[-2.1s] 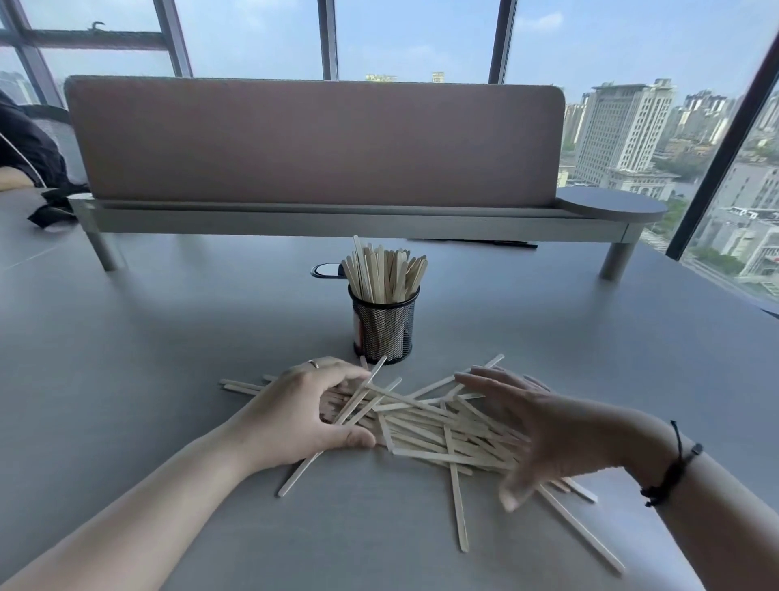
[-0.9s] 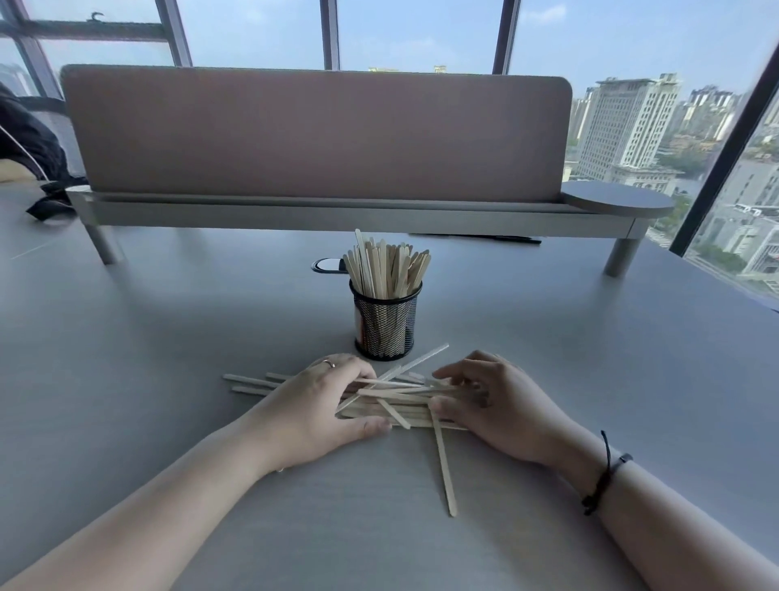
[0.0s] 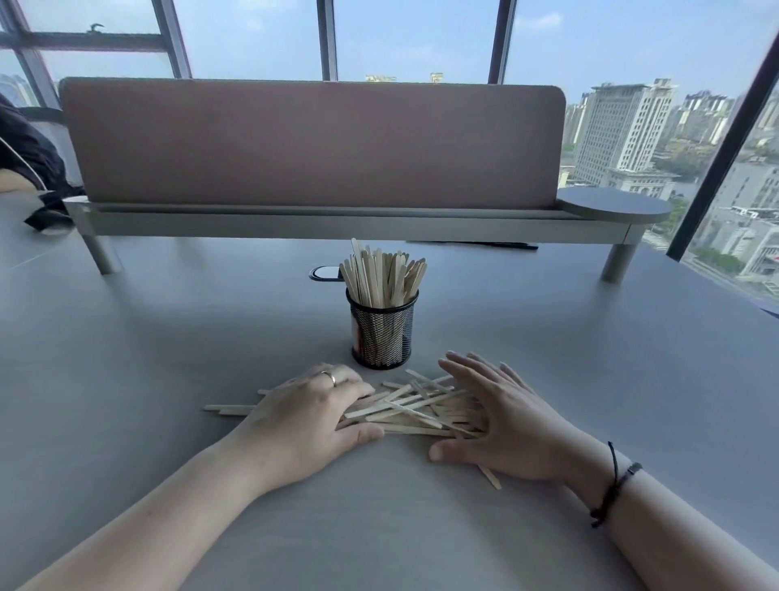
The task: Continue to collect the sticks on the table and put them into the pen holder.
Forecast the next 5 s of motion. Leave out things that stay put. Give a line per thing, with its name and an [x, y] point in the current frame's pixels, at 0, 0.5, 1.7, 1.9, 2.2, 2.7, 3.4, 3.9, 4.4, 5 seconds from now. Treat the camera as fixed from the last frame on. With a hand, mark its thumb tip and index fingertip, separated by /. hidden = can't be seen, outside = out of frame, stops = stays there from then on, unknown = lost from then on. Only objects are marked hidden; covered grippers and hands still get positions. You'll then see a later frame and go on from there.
bundle of wooden sticks: [383, 406] [378, 402] [374, 400] [373, 402] [356, 399] [308, 315] [324, 345] [259, 324] [286, 374] [284, 387]
bundle of wooden sticks: hidden hidden hidden hidden hidden [414, 420] [392, 422] [402, 419] [398, 418] [401, 424]
left hand: [384, 428]/[374, 388] [366, 410]/[368, 397] [380, 408]/[336, 397] [372, 412]/[344, 400] [361, 419]/[327, 408] [319, 322]/[272, 353] [361, 313]/[339, 365] [291, 274]/[259, 332] [321, 323]/[297, 365] [301, 321]/[279, 366]
right hand: [433, 457]/[435, 355] [430, 419]/[430, 391] [437, 396]/[442, 390] [422, 401]/[438, 396] [395, 413]/[411, 385] [422, 398]/[453, 393] [379, 448]/[395, 397] [380, 436]/[402, 417] [381, 429]/[388, 393] [382, 453]/[405, 373]

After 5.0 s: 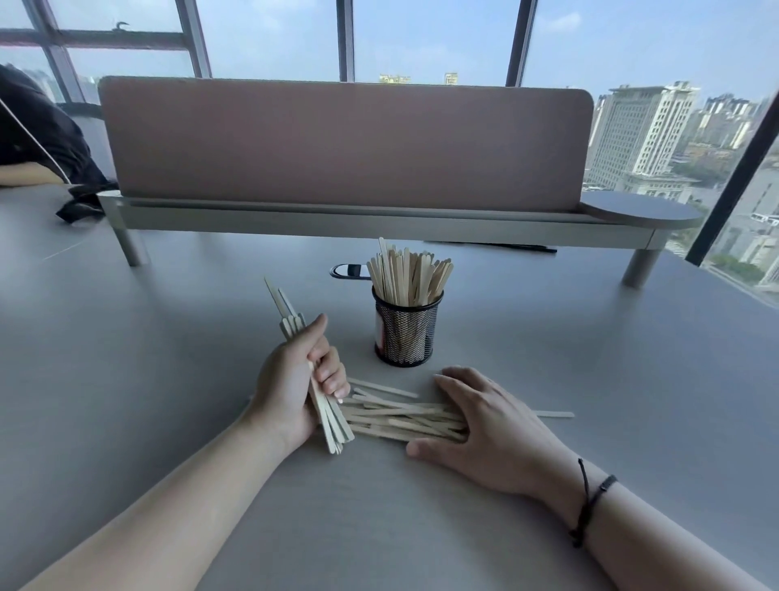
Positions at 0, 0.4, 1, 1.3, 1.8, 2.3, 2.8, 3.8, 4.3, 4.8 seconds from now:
bundle of wooden sticks: [314, 380] [340, 378] [321, 380] [317, 376] [301, 366] [270, 354] [295, 364] [341, 373] [346, 366] [346, 368]
bundle of wooden sticks: [426, 420] [426, 412] [429, 402] [431, 407] [434, 408] [442, 409] [436, 321] [454, 252] [414, 276] hidden
left hand: [331, 317]/[309, 360] [349, 315]/[334, 361] [318, 307]/[317, 361] [320, 305]/[318, 356] [279, 291]/[300, 349] [237, 275]/[262, 335] [292, 292]/[296, 348] [382, 346]/[340, 396] [383, 347]/[346, 393] [384, 347]/[346, 391]
right hand: [409, 448]/[429, 371] [398, 428]/[418, 411] [400, 407]/[408, 396] [366, 417]/[405, 400] [359, 419]/[415, 407] [368, 424]/[430, 412] [397, 314]/[452, 357] [425, 202]/[455, 262] [395, 217]/[405, 247] [373, 291]/[394, 258]

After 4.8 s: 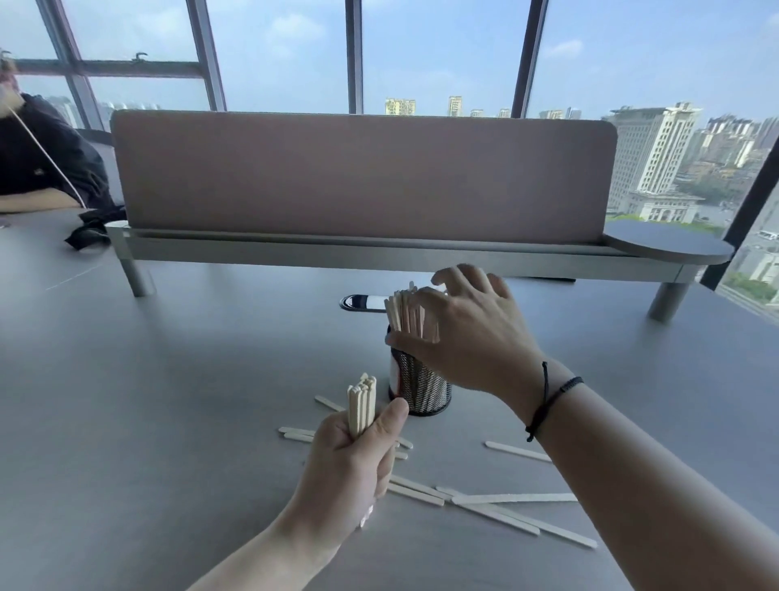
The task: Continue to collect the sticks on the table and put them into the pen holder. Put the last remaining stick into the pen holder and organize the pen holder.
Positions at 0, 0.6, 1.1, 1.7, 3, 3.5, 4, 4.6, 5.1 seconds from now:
bundle of wooden sticks: [363, 433] [357, 313] [412, 315] hidden hidden hidden hidden hidden hidden
small bundle of wooden sticks: [432, 492] [432, 492] [432, 492] [427, 484] [462, 474] [443, 472] [427, 467] [434, 463] [433, 462]
left hand: [405, 408]/[363, 459] [364, 254]/[370, 317] [442, 278]/[421, 267] [366, 507]/[366, 407] [458, 483]/[457, 433] [426, 468]/[445, 452] [447, 472]/[436, 446] [413, 465]/[422, 459] [410, 458]/[417, 456]
right hand: [390, 339]/[411, 299] [498, 449]/[489, 396] [493, 458]/[485, 412] [494, 559]/[471, 418] [503, 368]/[490, 416] [425, 482]/[429, 433] [442, 469]/[435, 460] [436, 463]/[437, 465] [433, 462]/[442, 460]

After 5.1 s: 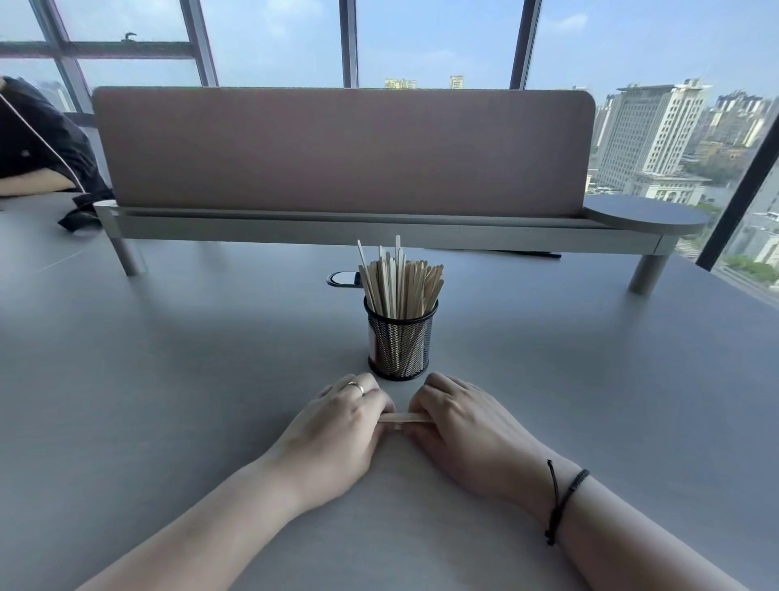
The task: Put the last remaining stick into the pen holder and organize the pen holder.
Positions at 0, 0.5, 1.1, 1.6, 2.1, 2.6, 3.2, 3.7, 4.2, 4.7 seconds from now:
black mesh pen holder: [399, 340] [399, 340] [399, 340] [399, 340] [399, 340] [399, 340] [399, 340] [390, 346] [404, 327] [394, 324]
small bundle of wooden sticks: [403, 419] [402, 419] [428, 379] [418, 226] [393, 278] hidden hidden hidden hidden hidden
left hand: [383, 416]/[390, 415] [387, 426]/[386, 417] [420, 407]/[414, 403] [400, 387]/[395, 371] [375, 363]/[370, 354] [377, 367]/[371, 353] [376, 367]/[369, 353] [381, 388]/[388, 331] [381, 379]/[391, 318] [385, 343]/[377, 312]
right hand: [403, 418]/[413, 418] [404, 421]/[410, 413] [417, 336]/[412, 372] [419, 171]/[405, 217] [377, 235]/[379, 227] [346, 239]/[352, 234] [395, 264]/[396, 251] [360, 362]/[410, 309] [362, 358]/[414, 326] [392, 334]/[370, 318]

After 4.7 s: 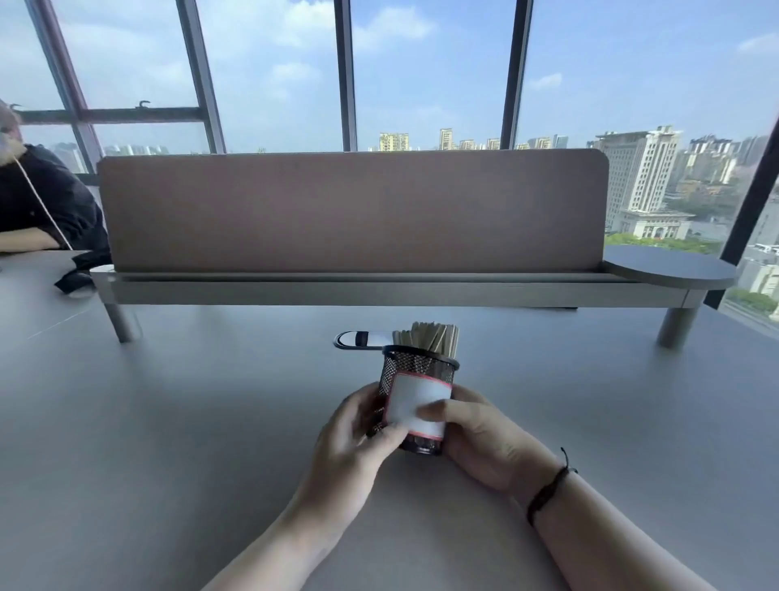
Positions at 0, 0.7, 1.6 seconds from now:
black mesh pen holder: [415, 401] [412, 356] [421, 342]
left hand: [409, 431]/[396, 390] [409, 378]/[398, 344] [426, 365]/[415, 332]
right hand: [416, 418]/[388, 397] [389, 376]/[410, 340] [395, 363]/[409, 330]

